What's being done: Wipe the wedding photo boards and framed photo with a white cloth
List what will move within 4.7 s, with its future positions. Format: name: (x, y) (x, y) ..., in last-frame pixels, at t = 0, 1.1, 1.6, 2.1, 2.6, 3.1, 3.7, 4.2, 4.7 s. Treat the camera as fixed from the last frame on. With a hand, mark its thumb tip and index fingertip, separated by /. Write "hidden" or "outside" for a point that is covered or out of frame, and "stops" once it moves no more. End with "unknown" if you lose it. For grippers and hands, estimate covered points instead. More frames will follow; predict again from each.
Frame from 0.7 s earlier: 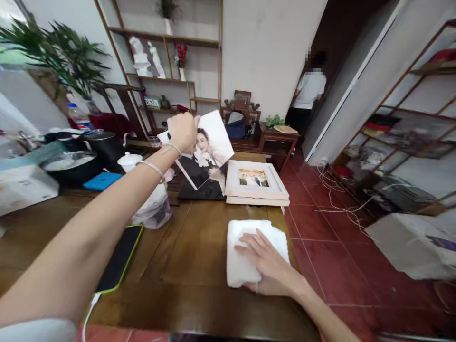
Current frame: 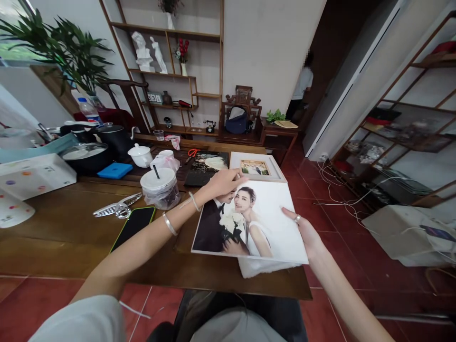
white wedding photo board: (251, 220) hidden (225, 221) (229, 224) (236, 224) (240, 224) (242, 228) (240, 228) (238, 227)
folded white cloth: (262, 268) (263, 244) (311, 220) (293, 226) (310, 197) (272, 221) (273, 226) (273, 223) (265, 213)
right hand: (280, 211)/(267, 211) (251, 277)/(251, 269) (307, 228)/(321, 246) (311, 208)/(304, 195) (304, 213)/(305, 204) (275, 248)/(267, 252) (276, 251)/(267, 254) (277, 242)/(270, 247) (260, 234)/(251, 234)

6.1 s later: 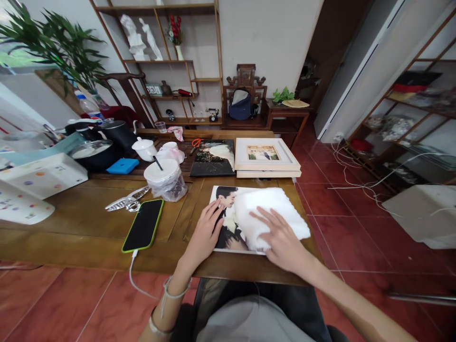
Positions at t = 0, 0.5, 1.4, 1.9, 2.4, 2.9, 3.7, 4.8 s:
folded white cloth: (271, 218) (273, 219) (276, 222) (272, 213) (273, 217) (271, 207) (265, 228) (273, 195)
right hand: (267, 245)/(257, 245) (267, 250)/(258, 249) (266, 254)/(259, 249) (262, 235)/(263, 235) (265, 247)/(258, 245) (261, 228)/(264, 229) (263, 260)/(261, 260) (260, 210)/(260, 207)

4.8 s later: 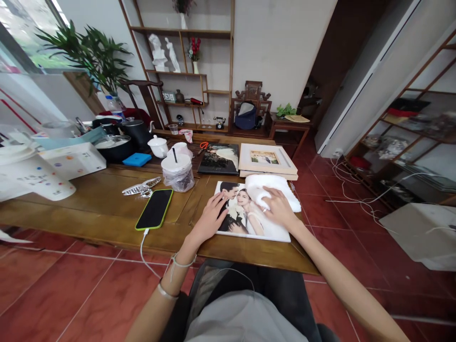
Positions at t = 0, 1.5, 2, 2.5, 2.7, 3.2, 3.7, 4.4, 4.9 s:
folded white cloth: (272, 193) (269, 208) (275, 200) (271, 212) (277, 199) (271, 219) (273, 204) (276, 197) (264, 221)
right hand: (260, 205)/(259, 203) (259, 227)/(258, 227) (268, 220)/(262, 219) (275, 238)/(265, 236) (272, 212)/(268, 211) (272, 243)/(264, 242) (266, 223)/(258, 219) (261, 204)/(260, 197) (262, 248)/(255, 247)

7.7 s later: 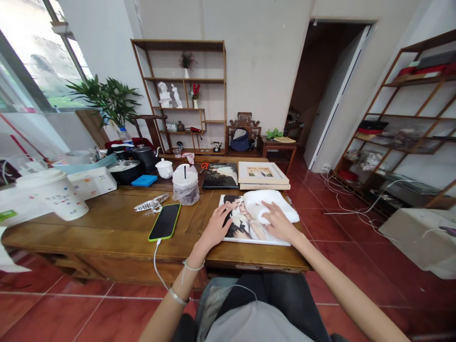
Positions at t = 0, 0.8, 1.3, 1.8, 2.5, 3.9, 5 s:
folded white cloth: (269, 206) (272, 202) (261, 224) (271, 201) (262, 225) (234, 196) (252, 223)
right hand: (269, 225)/(261, 224) (267, 215)/(262, 213) (262, 250)/(252, 248) (268, 213)/(262, 212) (271, 251)/(261, 254) (236, 212)/(226, 207) (239, 248)/(234, 247)

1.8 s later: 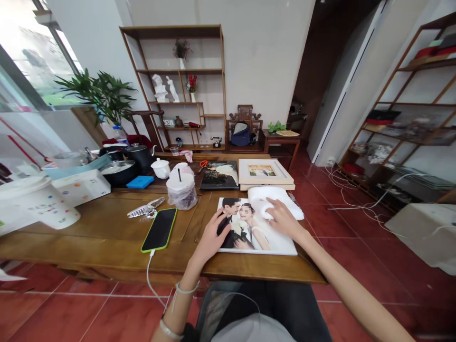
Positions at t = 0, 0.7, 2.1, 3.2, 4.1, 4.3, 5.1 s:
folded white cloth: (274, 203) (264, 232) (234, 199) (254, 230) (256, 218) (257, 225) (257, 231)
right hand: (270, 217)/(264, 216) (274, 262)/(263, 265) (235, 217)/(225, 211) (239, 259)/(234, 256) (257, 243)/(243, 243) (261, 250)/(245, 251) (255, 262)/(244, 259)

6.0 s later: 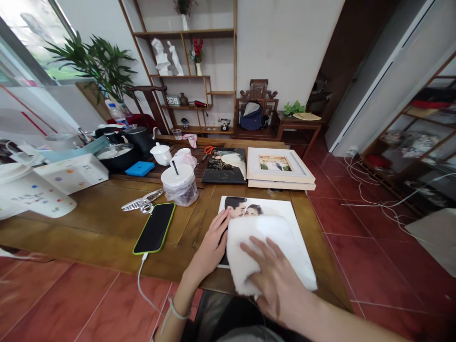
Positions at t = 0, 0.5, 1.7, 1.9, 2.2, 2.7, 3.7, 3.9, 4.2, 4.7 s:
folded white cloth: (269, 253) (278, 212) (275, 260) (282, 222) (285, 211) (281, 233) (283, 217) (286, 209) (287, 264) (278, 211)
right hand: (255, 298)/(245, 287) (270, 232)/(262, 229) (287, 307)/(266, 309) (284, 248)/(272, 250) (287, 237)/(275, 239) (287, 267)/(272, 268) (286, 244)/(275, 245) (287, 234)/(279, 236) (288, 310)/(273, 313) (278, 235)/(274, 236)

